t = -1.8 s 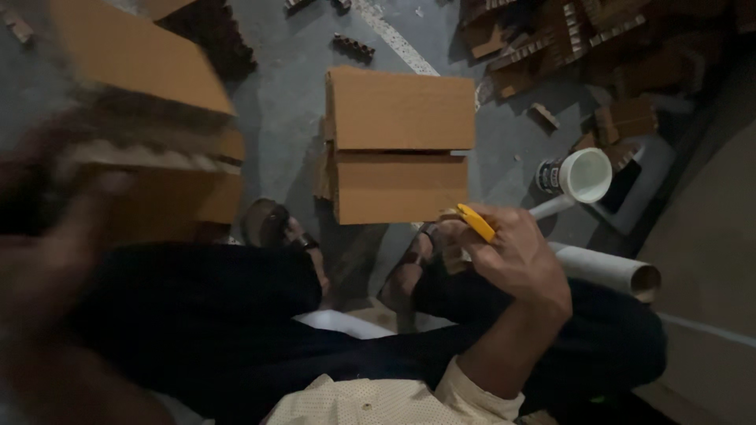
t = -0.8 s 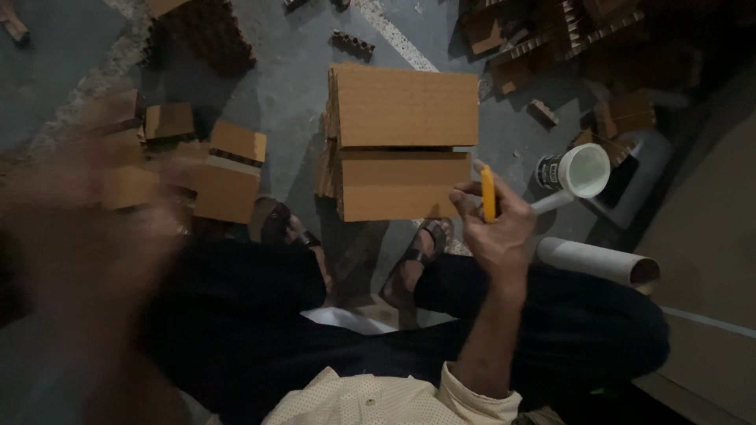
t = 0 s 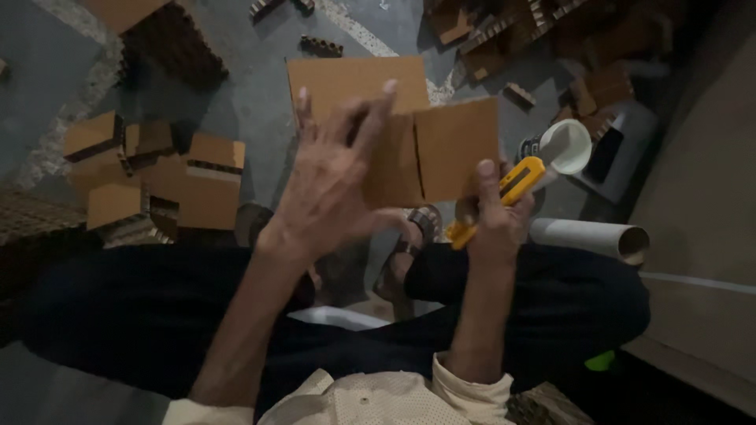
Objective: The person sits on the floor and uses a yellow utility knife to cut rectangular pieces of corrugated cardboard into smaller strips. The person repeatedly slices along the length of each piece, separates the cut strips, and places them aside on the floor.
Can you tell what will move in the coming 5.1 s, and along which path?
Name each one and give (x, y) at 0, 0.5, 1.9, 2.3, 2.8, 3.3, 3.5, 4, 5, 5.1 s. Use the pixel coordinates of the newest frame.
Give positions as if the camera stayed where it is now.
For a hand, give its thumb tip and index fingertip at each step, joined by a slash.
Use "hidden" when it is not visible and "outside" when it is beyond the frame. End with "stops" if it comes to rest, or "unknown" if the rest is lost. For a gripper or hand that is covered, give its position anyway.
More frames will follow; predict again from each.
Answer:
yellow utility knife: (506, 194) (464, 195) (486, 174) (446, 193) (420, 190) (422, 189) (421, 191) (439, 190) (434, 153) (435, 153)
rectangular cardboard piece: (423, 153) (373, 195) (86, 190) (137, 200) stops
rectangular cardboard piece: (357, 83) (357, 83) (357, 83) (357, 83) (354, 100) (364, 105) (363, 108) (362, 103) stops
left hand: (407, 226)/(383, 95) (380, 178)/(347, 175) (22, 151)/outside (73, 123)/(44, 90) (346, 121)/(336, 70) (359, 118)/(346, 81) (360, 116)/(350, 77) (347, 117)/(307, 55) (309, 145)/(279, 115) (311, 147)/(281, 114)
right hand: (483, 167)/(481, 172) (431, 180)/(430, 173) (441, 175)/(460, 154) (404, 213)/(449, 173) (397, 205)/(436, 161) (391, 205)/(438, 160) (388, 208)/(435, 160) (397, 205)/(451, 166) (396, 158)/(421, 137) (397, 158)/(422, 136)

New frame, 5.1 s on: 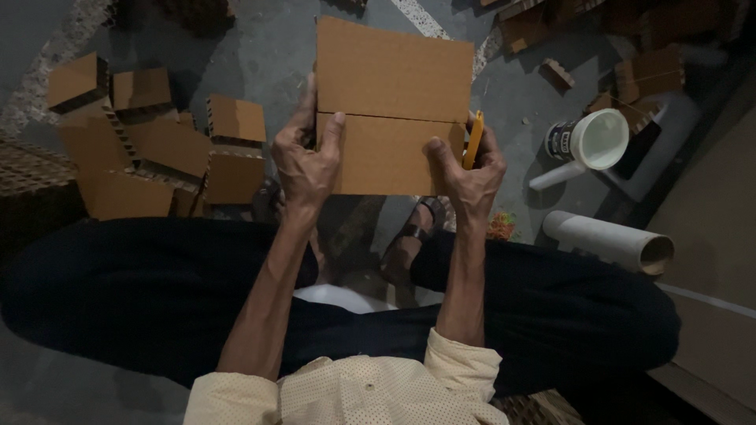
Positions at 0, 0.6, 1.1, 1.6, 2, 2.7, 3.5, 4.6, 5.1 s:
yellow utility knife: (474, 139) (474, 141) (476, 140) (477, 138) (480, 136) (418, 77) (413, 75) (403, 210) (401, 214)
left hand: (338, 117)/(308, 77) (339, 118)/(318, 78) (345, 120)/(341, 96) (397, 204)/(360, 105) (390, 186)/(370, 101) (379, 176)/(373, 98) (372, 168)/(377, 100) (372, 160)/(376, 98) (374, 152)/(378, 96)
right hand: (432, 142)/(460, 118) (432, 141)/(456, 119) (436, 138)/(461, 118) (435, 139)/(463, 120) (442, 136)/(467, 117) (415, 99)/(431, 62) (422, 97)/(422, 67) (396, 237)/(408, 200) (392, 233)/(408, 199)

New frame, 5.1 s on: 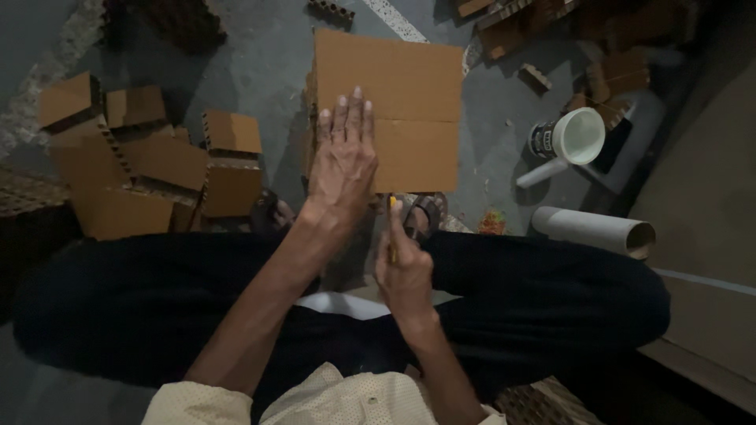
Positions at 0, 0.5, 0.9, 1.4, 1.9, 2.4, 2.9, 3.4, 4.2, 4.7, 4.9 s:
yellow utility knife: (393, 215) (426, 200) (417, 83) (414, 84) (413, 64) (415, 81) (412, 123) (413, 172) (412, 216) (444, 214) (424, 114)
left hand: (362, 154)/(363, 99) (375, 188)/(389, 110) (382, 198)/(388, 105) (381, 197)/(388, 103) (364, 180)/(387, 103) (366, 174)/(388, 107) (382, 179)/(387, 105) (379, 176)/(387, 106) (371, 166)/(386, 110) (377, 165)/(387, 108) (378, 179)/(385, 106)
right hand: (386, 234)/(400, 200) (420, 219)/(436, 182) (416, 103)/(431, 67) (412, 103)/(425, 66) (418, 86)/(417, 56) (414, 103)/(421, 66) (412, 148)/(416, 111) (409, 194)/(416, 158) (405, 238)/(415, 202) (438, 235)/(457, 193) (421, 134)/(439, 92)

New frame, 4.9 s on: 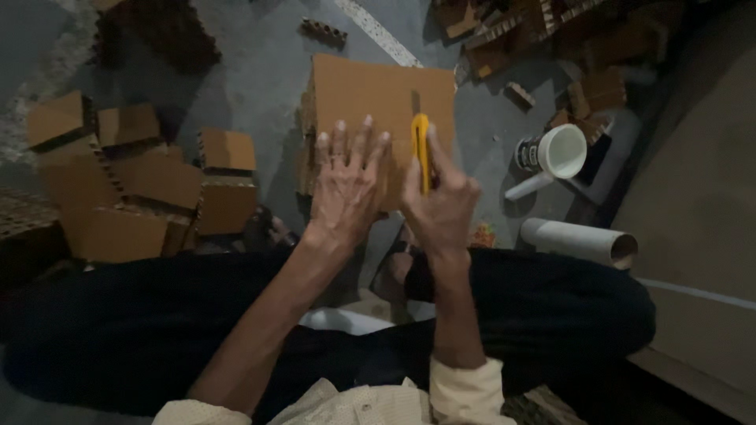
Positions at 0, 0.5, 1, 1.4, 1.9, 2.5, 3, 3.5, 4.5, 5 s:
yellow utility knife: (422, 144) (407, 102) (410, 202) (407, 231) (407, 249) (479, 262) (456, 253) (510, 213) (437, 236) (455, 209)
rectangular cardboard piece: (389, 176) (389, 176) (389, 176) (389, 176) (389, 176) (410, 216) (372, 231) (391, 226) (141, 223) (141, 223)
narrow cardboard strip: hidden hidden hidden hidden hidden hidden hidden (493, 220) (414, 255) (200, 165)
left hand: (375, 203)/(382, 134) (381, 211)/(382, 134) (375, 192)/(382, 134) (371, 193)/(380, 135) (378, 214)/(380, 140) (401, 277)/(375, 173) (401, 226)/(369, 220) (366, 258)/(375, 228) (374, 264)/(384, 226) (89, 111)/(73, 64)
right hand: (420, 163)/(436, 124) (411, 122)/(412, 89) (413, 223)/(419, 194) (399, 252)/(409, 218) (399, 259)/(414, 228) (466, 236)/(458, 237) (417, 244)/(432, 228) (515, 194)/(500, 186) (396, 235)/(390, 211) (417, 208)/(428, 181)

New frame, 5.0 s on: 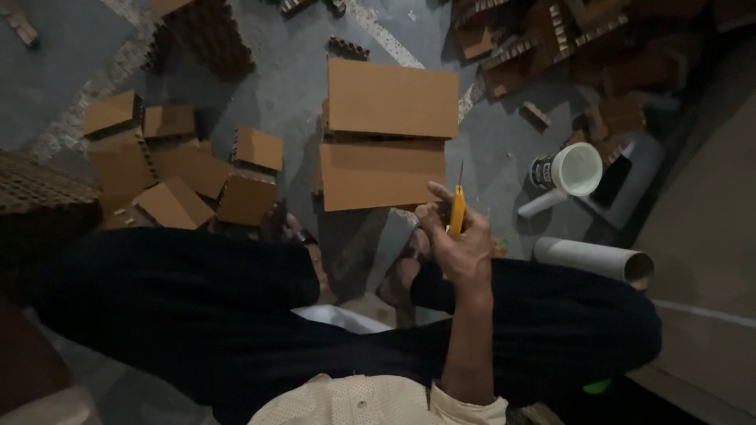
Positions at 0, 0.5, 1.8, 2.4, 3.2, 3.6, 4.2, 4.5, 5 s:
yellow utility knife: (457, 213) (462, 202) (463, 217) (505, 203) (453, 207) (449, 211) (463, 158) (436, 199) (466, 210)
rectangular cardboard piece: (393, 99) (393, 99) (402, 211) (338, 157) (208, 164) (144, 168) stops
narrow cardboard strip: (195, 145) (36, 79) stops
left hand: (138, 111)/(129, 73) (368, 145)/(382, 52) (424, 216)/(421, 192) (300, 165)/(329, 105) (217, 188)/(187, 96) (325, 225)/(328, 169) (337, 156)/(289, 125) (343, 214)/(299, 159) (345, 219)/(286, 153)
right hand: (420, 209)/(432, 185) (433, 193)/(445, 179) (441, 196)/(449, 188) (497, 218)/(493, 205) (422, 217)/(450, 200) (415, 226)/(447, 203) (438, 162)/(457, 155) (412, 221)/(456, 171) (454, 217)/(473, 185)

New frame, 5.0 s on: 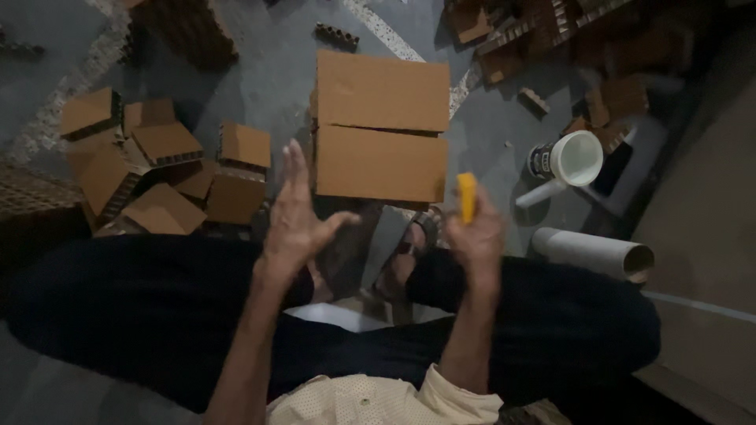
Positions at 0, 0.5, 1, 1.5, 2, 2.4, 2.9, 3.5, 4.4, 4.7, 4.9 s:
yellow utility knife: (467, 197) (465, 134) (454, 132) (449, 129) (448, 130) (450, 132) (450, 132) (471, 138) (418, 84) (412, 86) (411, 82)
left hand: (347, 205)/(288, 138) (351, 116)/(316, 87) (341, 110)/(317, 94) (337, 109)/(329, 97) (338, 112)/(331, 102) (339, 111)/(328, 98) (368, 126)/(361, 98) (363, 167)/(377, 104) (371, 173)/(380, 110) (365, 168)/(381, 109) (364, 167)/(381, 108)
right hand: (454, 204)/(473, 172) (449, 130)/(454, 117) (442, 127)/(444, 140) (444, 134)/(457, 123) (446, 139)/(454, 127) (444, 135)/(454, 130) (446, 135)/(455, 126) (461, 138)/(464, 140) (422, 102)/(432, 70) (419, 102)/(423, 72) (418, 100)/(416, 82)

